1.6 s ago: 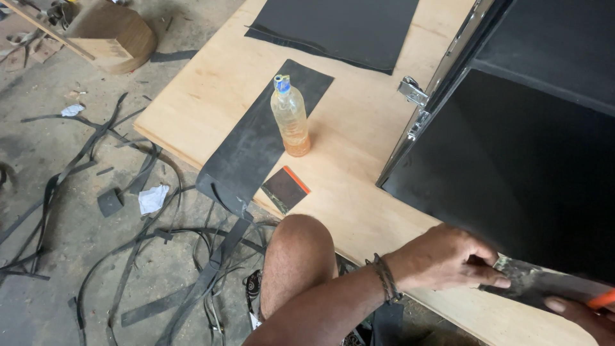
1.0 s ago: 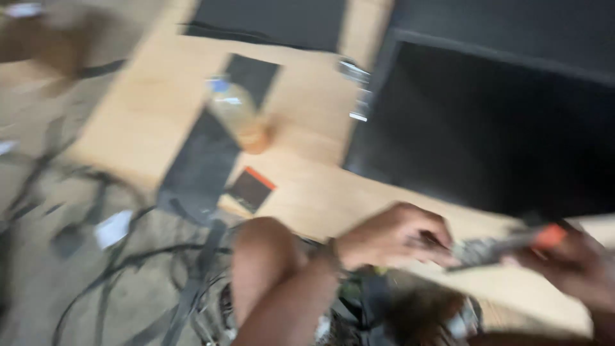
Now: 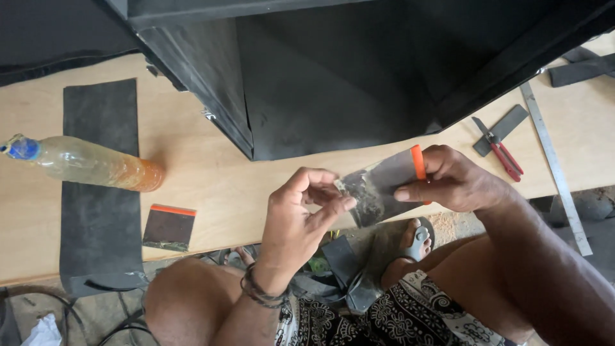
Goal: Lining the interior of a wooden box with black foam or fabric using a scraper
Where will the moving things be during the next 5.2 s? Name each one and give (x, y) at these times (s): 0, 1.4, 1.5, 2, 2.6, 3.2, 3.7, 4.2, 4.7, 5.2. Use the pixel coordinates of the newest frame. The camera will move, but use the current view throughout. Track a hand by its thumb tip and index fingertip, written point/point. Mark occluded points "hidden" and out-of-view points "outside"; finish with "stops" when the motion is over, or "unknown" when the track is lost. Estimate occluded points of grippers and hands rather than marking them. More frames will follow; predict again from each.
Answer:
large metal scraper with orange grip: (382, 185) (383, 188) (382, 189) (383, 191) (397, 187) (373, 175) (370, 176) (364, 178) (360, 173) (370, 169)
left hand: (346, 195)/(338, 184) (336, 185)/(343, 182) (333, 184)/(342, 183) (340, 190)/(347, 193) (310, 185)/(310, 177) (337, 180)/(340, 183) (337, 176)/(338, 178) (332, 179)/(328, 178) (324, 175)/(327, 172) (334, 181)/(330, 169)
right hand: (402, 197)/(402, 198) (401, 200)/(403, 204) (400, 201)/(402, 203) (388, 200)/(400, 202) (403, 196)/(408, 185) (374, 186)/(375, 178) (370, 183)/(378, 178) (363, 185)/(372, 184) (360, 179)/(375, 185) (370, 176)/(380, 174)

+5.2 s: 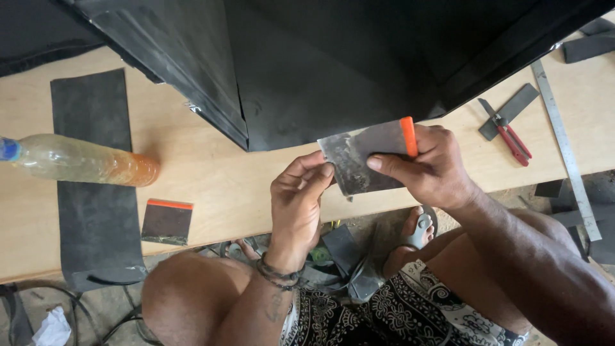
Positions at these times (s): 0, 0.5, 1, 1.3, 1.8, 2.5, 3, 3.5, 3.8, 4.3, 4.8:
large metal scraper with orange grip: (369, 157) (367, 154) (376, 144) (393, 126) (371, 153) (385, 137) (379, 140) (381, 137) (387, 133) (398, 118) (392, 125)
left hand: (332, 169)/(327, 158) (333, 171)/(326, 154) (321, 168)/(318, 153) (337, 188)/(342, 177) (329, 162)/(333, 169) (356, 181)/(351, 187) (346, 175)/(349, 179) (349, 180)/(346, 177) (359, 186)/(349, 174) (350, 184)/(341, 165) (338, 176)/(336, 142)
right hand: (369, 164)/(380, 161) (370, 161)/(377, 153) (375, 148)/(379, 138) (387, 132)/(396, 131) (373, 158)/(378, 147) (390, 143)/(394, 126) (388, 147)/(392, 131) (387, 144)/(396, 133) (391, 140)/(405, 133) (398, 118)/(404, 119) (400, 132)/(411, 132)

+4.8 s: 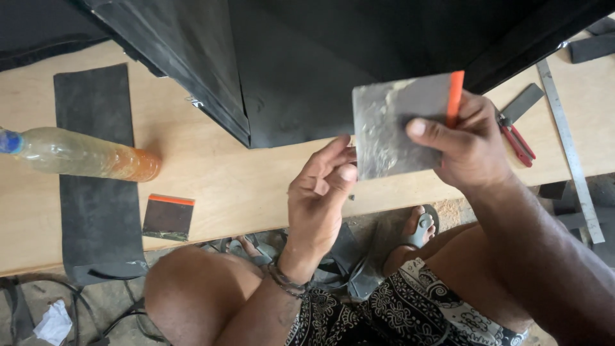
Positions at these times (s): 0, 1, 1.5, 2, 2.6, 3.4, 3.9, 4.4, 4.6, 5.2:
large metal scraper with orange grip: (406, 125) (399, 131) (379, 141) (393, 138) (394, 134) (385, 145) (380, 148) (385, 144) (391, 141) (374, 155)
left hand: (349, 176)/(348, 141) (359, 179)/(355, 163) (338, 157)/(339, 167) (348, 169)/(351, 162) (354, 170)/(357, 165) (342, 155)/(345, 178) (334, 159)/(338, 186) (342, 152)/(346, 180) (350, 167)/(356, 173) (333, 149)/(331, 183)
right hand: (414, 132)/(425, 133) (403, 140)/(416, 138) (380, 148)/(388, 142) (395, 145)/(410, 145) (394, 140)/(409, 139) (384, 152)/(395, 151) (380, 160)/(390, 160) (381, 150)/(394, 151) (385, 143)/(401, 145) (373, 164)/(386, 162)

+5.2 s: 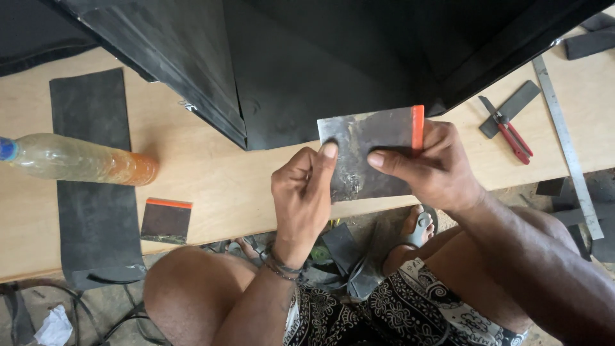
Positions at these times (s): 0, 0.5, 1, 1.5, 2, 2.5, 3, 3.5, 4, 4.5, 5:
large metal scraper with orange grip: (371, 154) (384, 145) (388, 138) (396, 131) (386, 140) (395, 131) (399, 132) (402, 130) (398, 140) (398, 145) (405, 126)
left hand: (330, 148)/(328, 183) (349, 172)/(351, 179) (353, 171)/(355, 152) (356, 180)/(357, 163) (354, 170)/(350, 170) (358, 181)/(352, 168) (359, 184)/(353, 168) (360, 180)/(358, 173) (343, 170)/(346, 168) (338, 163)/(341, 166) (361, 184)/(359, 181)
right hand: (370, 163)/(383, 160) (383, 150)/(394, 142) (382, 145)/(395, 141) (395, 136)/(408, 131) (391, 147)/(394, 134) (399, 136)/(406, 132) (403, 138)/(411, 135) (404, 136)/(418, 139) (397, 156)/(404, 146) (386, 163)/(410, 165) (406, 141)/(428, 164)

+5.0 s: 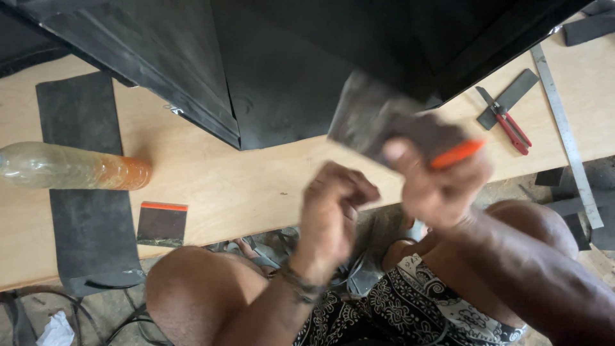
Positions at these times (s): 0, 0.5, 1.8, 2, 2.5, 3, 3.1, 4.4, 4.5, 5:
large metal scraper with orange grip: (396, 128) (399, 127) (371, 148) (364, 142) (381, 136) (373, 134) (376, 131) (378, 124) (381, 121) (417, 91)
left hand: (355, 186)/(353, 183) (347, 169)/(342, 160) (329, 170)/(320, 140) (333, 172)/(318, 142) (346, 179)/(339, 156) (342, 176)/(337, 164) (344, 178)/(337, 160) (338, 171)/(338, 161) (338, 173)/(336, 159) (344, 181)/(343, 170)
right hand: (397, 143)/(420, 165) (404, 135)/(425, 141) (405, 143)/(373, 149) (412, 143)/(408, 81) (393, 136)/(400, 94) (385, 135)/(394, 94) (385, 132)/(399, 89) (388, 124)/(407, 80) (390, 123)/(411, 78) (430, 94)/(452, 62)

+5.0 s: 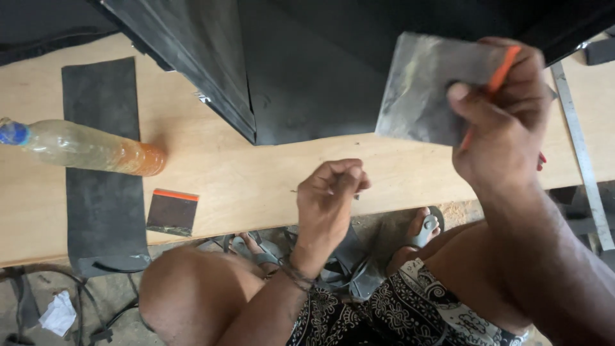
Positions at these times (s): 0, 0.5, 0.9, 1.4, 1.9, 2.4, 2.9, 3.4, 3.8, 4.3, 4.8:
large metal scraper with orange grip: (440, 91) (389, 131) (379, 138) (373, 146) (374, 147) (375, 147) (367, 153) (379, 145) (397, 134) (378, 151) (367, 158)
left hand: (358, 179)/(357, 168) (352, 175)/(332, 129) (353, 166)/(336, 143) (344, 154)/(335, 151) (352, 162)/(342, 152) (352, 168)/(340, 153) (329, 144)/(327, 169) (344, 161)/(333, 140) (319, 151)/(313, 137) (353, 161)/(338, 137) (339, 151)/(328, 142)
right hand: (453, 95)/(480, 62) (400, 133)/(404, 96) (390, 139)/(393, 104) (385, 148)/(390, 117) (388, 147)/(393, 102) (388, 147)/(395, 104) (382, 152)/(386, 108) (392, 147)/(397, 100) (411, 137)/(413, 94) (392, 152)/(389, 107) (381, 156)/(379, 115)

